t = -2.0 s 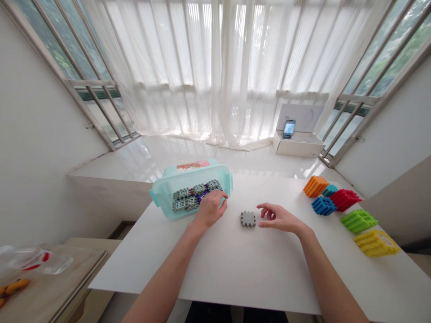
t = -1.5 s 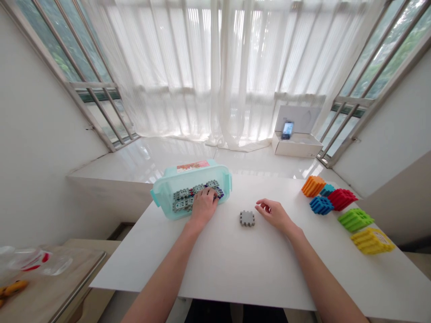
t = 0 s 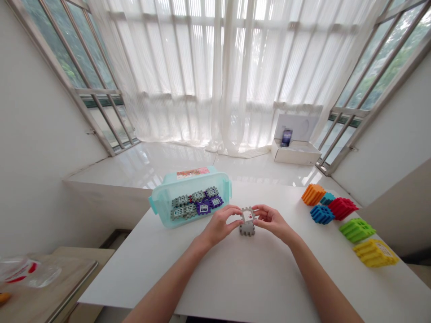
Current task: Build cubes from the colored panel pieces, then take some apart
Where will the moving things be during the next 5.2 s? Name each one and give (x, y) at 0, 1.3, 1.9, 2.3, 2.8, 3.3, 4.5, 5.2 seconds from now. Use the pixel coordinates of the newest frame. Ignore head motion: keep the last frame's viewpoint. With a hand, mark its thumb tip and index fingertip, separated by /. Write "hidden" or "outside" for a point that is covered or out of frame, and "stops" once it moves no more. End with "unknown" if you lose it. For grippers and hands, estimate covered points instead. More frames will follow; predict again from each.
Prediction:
gray square panel with white window: (247, 215) (248, 226) (248, 226) (248, 226) (248, 226) (248, 226) (248, 226) hidden
left hand: (243, 222)/(243, 216) (241, 230)/(243, 227) (228, 213)/(230, 210) (198, 198)/(197, 193) (203, 198)/(197, 198) (205, 198)/(200, 192) (243, 218)/(239, 212) (242, 225)/(244, 218)
right hand: (254, 221)/(252, 211) (256, 233)/(255, 226) (258, 221)/(257, 218) (259, 211)/(260, 215) (257, 212)/(258, 218) (259, 211)/(260, 217) (249, 226)/(247, 216) (255, 228)/(253, 222)

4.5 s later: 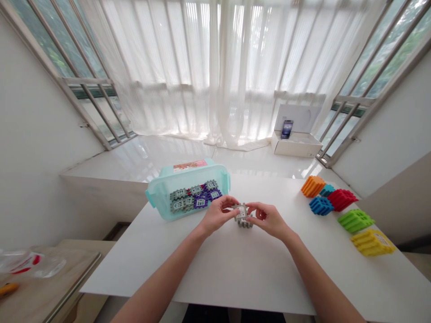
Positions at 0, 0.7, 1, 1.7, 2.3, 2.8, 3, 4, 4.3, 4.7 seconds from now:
left hand: (241, 211)/(237, 205) (240, 217)/(243, 210) (240, 219)/(244, 213) (238, 223)/(243, 212) (236, 224)/(243, 212) (235, 224)/(241, 208) (217, 199)/(219, 194) (208, 195)/(203, 188) (209, 196)/(203, 190) (200, 193)/(200, 193)
right hand: (247, 218)/(245, 208) (253, 220)/(251, 214) (254, 222)/(252, 217) (255, 226)/(253, 220) (255, 227)/(254, 223) (256, 233)/(252, 220) (264, 226)/(253, 214) (261, 213)/(253, 209) stops

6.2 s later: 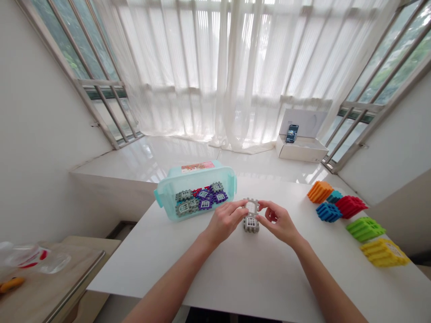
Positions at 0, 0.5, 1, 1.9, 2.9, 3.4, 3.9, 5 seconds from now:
gray square panel with white window: (251, 206) (253, 208) (252, 218) stops
left hand: (245, 216)/(249, 213) (248, 218)/(250, 213) (246, 222)/(248, 216) (246, 225)/(248, 221) (245, 226)/(250, 221) (240, 214)/(242, 211) (201, 197)/(204, 196) (217, 204)/(220, 189)
right hand: (258, 217)/(257, 205) (260, 216)/(260, 205) (260, 224)/(259, 216) (261, 229)/(258, 220) (263, 230)/(260, 223) (265, 233)/(261, 218) (272, 223)/(263, 218) (279, 206)/(277, 208)

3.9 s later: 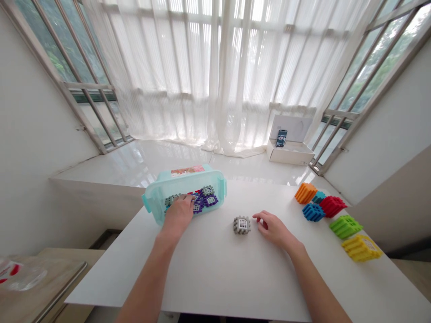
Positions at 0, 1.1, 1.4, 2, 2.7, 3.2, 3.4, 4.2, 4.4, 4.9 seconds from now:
gray square panel with white window: hidden hidden (235, 204) (248, 210) (242, 217) (244, 219) stops
left hand: (192, 201)/(195, 199) (207, 207)/(210, 192) (236, 213)/(241, 195) (243, 218)/(244, 203) (242, 216)/(244, 211) (241, 223)/(243, 214) (239, 224)/(243, 217) (236, 227)/(242, 221) stops
right hand: (262, 225)/(253, 220) (268, 207)/(266, 209) (261, 209)/(257, 214) (255, 212)/(253, 215) (250, 225)/(246, 212) (252, 224)/(251, 215) (252, 227)/(250, 218) (252, 231)/(250, 221) stops

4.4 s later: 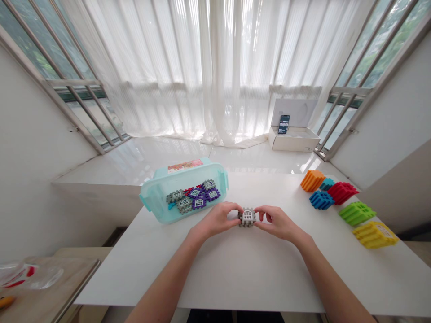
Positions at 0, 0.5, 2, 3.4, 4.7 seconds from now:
gray square panel with white window: (175, 196) (175, 196) hidden (249, 206) (247, 213)
left hand: (240, 220)/(244, 215) (239, 221)/(243, 216) (187, 189)/(190, 190) (249, 214)/(248, 201) (241, 217)/(243, 206)
right hand: (256, 223)/(253, 215) (256, 224)/(252, 215) (259, 208)/(257, 205) (256, 213)/(260, 209) (257, 218)/(253, 208)

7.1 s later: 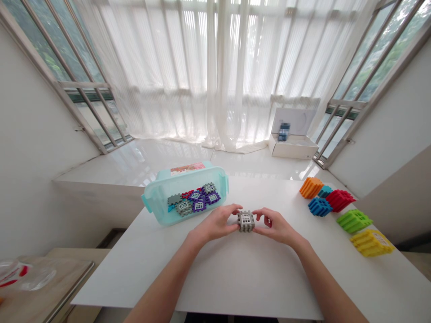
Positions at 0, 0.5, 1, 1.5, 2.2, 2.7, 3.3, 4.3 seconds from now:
left hand: (238, 227)/(244, 211) (238, 225)/(244, 213) (238, 227)/(245, 214) (237, 225)/(245, 214) (236, 225)/(244, 214) (237, 225)/(243, 214) (212, 201)/(216, 196) (185, 210)/(188, 200)
right hand: (255, 229)/(251, 216) (256, 227)/(253, 218) (256, 228)/(254, 219) (256, 226)/(253, 217) (256, 226)/(254, 218) (256, 226)/(253, 218) (261, 211)/(258, 208) (261, 209)/(259, 209)

